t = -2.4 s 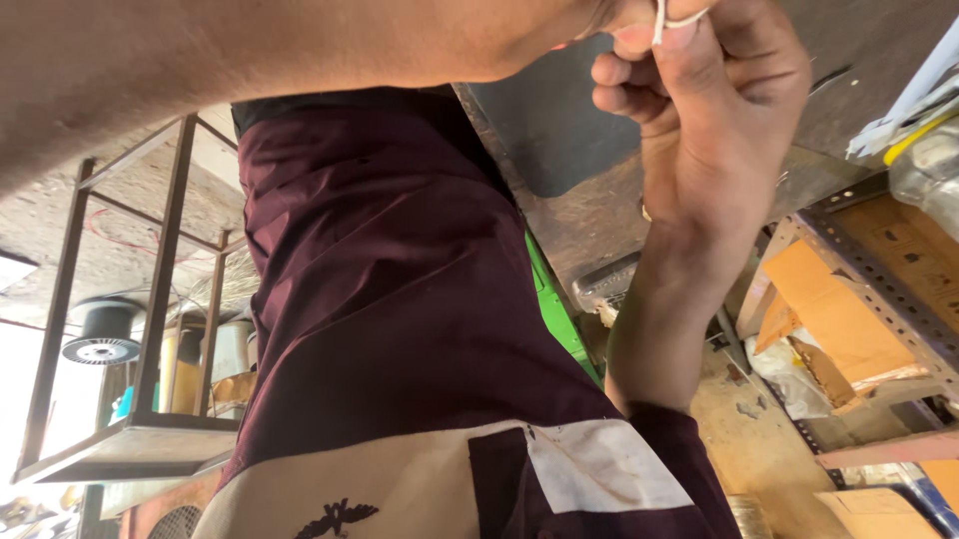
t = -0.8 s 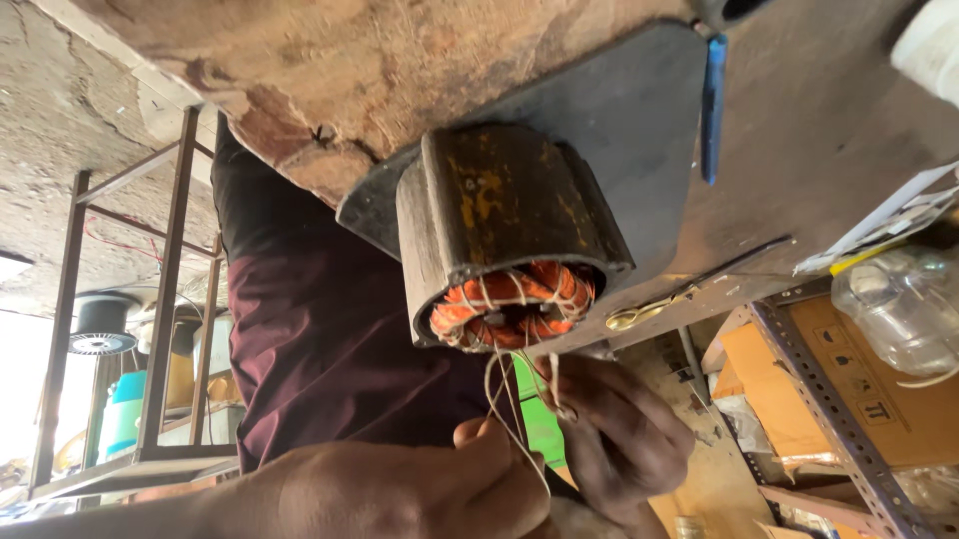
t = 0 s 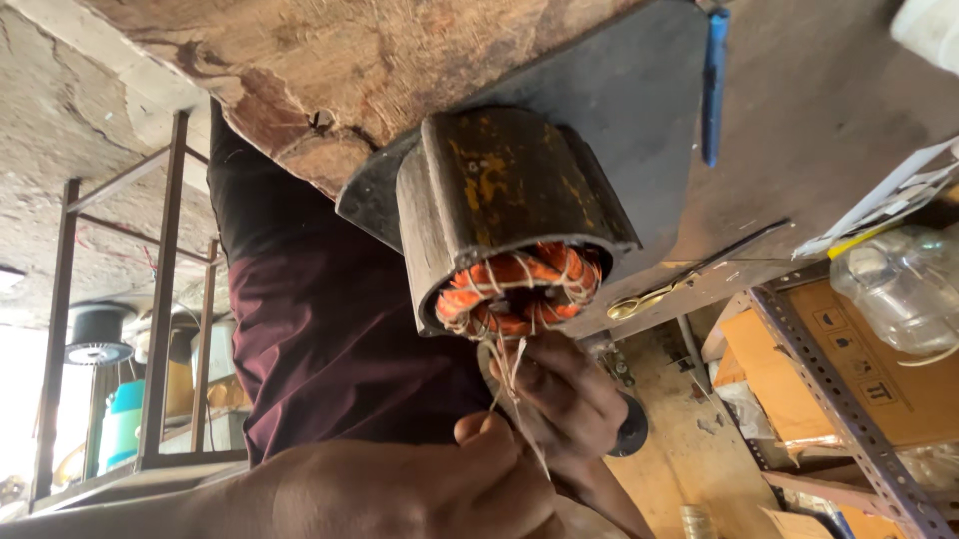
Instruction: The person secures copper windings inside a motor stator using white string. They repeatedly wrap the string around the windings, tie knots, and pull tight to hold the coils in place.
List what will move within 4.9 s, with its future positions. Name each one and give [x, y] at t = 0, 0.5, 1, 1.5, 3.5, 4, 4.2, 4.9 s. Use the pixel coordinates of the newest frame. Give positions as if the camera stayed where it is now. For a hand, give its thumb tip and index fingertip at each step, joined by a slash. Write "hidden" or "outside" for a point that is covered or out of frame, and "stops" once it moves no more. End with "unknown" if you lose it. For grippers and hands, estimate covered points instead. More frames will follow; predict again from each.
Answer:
white string: [509, 382] [486, 338] [488, 377] [473, 319] [473, 266] [427, 336] [439, 374] [513, 292]
motor stator with copper windings: [509, 232] [509, 232] [509, 232] [509, 232] [500, 265] [488, 230] stops
left hand: [539, 410]/[547, 400] [462, 429]/[435, 424] [453, 400]/[423, 409] [460, 382]/[454, 366] [497, 281]/[533, 276] [448, 311]/[477, 304] [446, 312]/[488, 302] [451, 322]/[474, 311]
right hand: [508, 356]/[516, 346] [546, 305]/[524, 276] [769, 455]/[762, 443] [497, 319]/[461, 310] [474, 303]/[464, 302] [407, 398]/[412, 398] [405, 445]/[408, 451] [504, 302]/[527, 307]

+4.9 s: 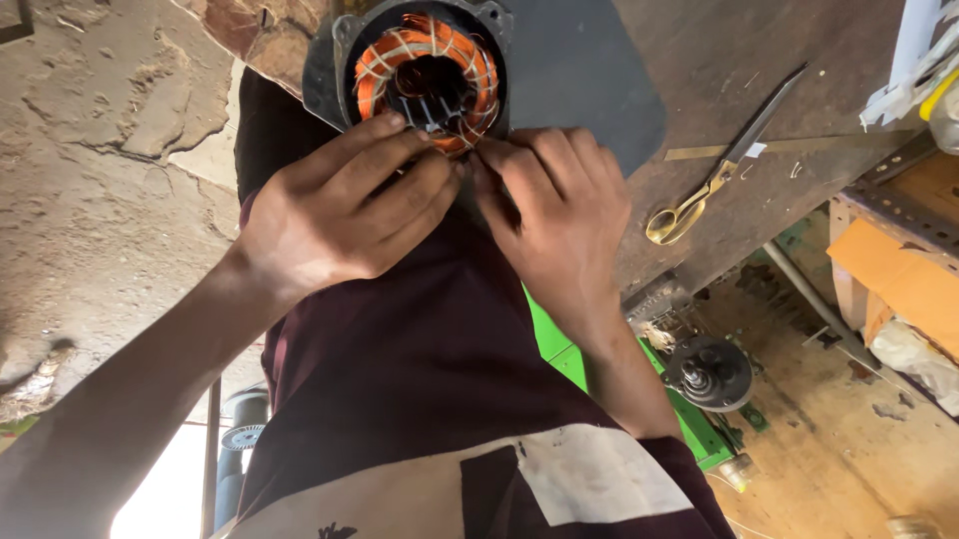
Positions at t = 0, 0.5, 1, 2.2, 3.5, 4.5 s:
white string: [470, 141] [500, 199] [478, 161] [466, 170] [475, 138] [463, 163]
left hand: [430, 193]/[446, 175] [431, 188]/[446, 175] [433, 187]/[444, 173] [458, 273]/[475, 269] [410, 148]/[432, 143] [454, 127]/[437, 125]
right hand: [473, 163]/[483, 145] [559, 270]/[559, 261] [474, 192]/[471, 197] [496, 151]/[503, 142] [473, 159]/[506, 148] [477, 177]/[484, 162]

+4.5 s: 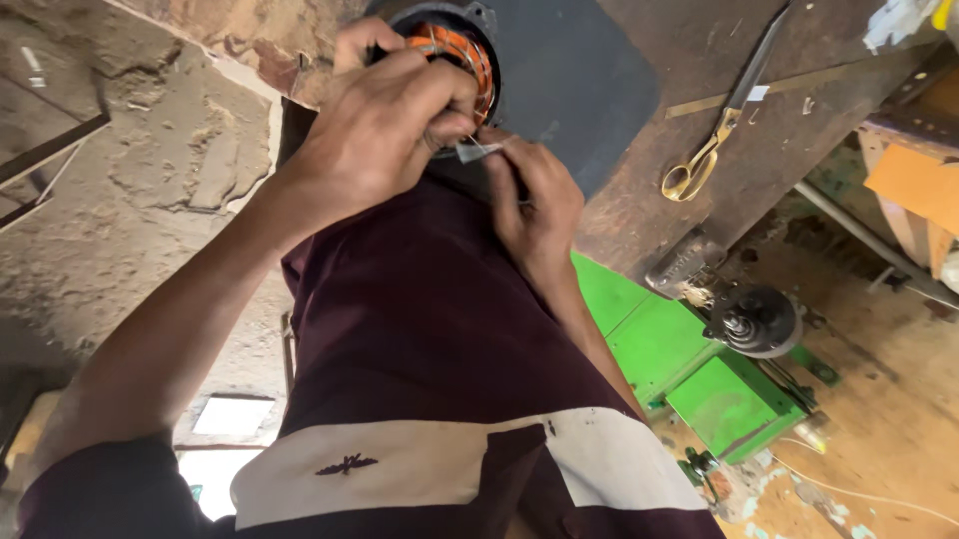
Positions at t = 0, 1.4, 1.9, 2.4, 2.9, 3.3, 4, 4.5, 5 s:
white string: [477, 147] [451, 159] [458, 174] [456, 144] [460, 129] [459, 133] [460, 134] [467, 163] [450, 190]
motor stator with copper windings: [435, 63] [428, 85] stops
left hand: [464, 116]/[449, 117] [412, 157]/[429, 137] [416, 160]/[433, 142] [425, 156]/[440, 147] [431, 186]/[451, 135] [406, 159]/[423, 142] [426, 156]/[438, 92] [343, 152]/[368, 150] [399, 154]/[441, 142]
right hand: [492, 157]/[495, 142] [439, 180]/[452, 174] [462, 181]/[476, 164] [445, 185]/[448, 172] [455, 175]/[459, 176] [453, 179]/[457, 187] [450, 185]/[448, 183] [450, 202]/[452, 182] [450, 201]/[441, 187]

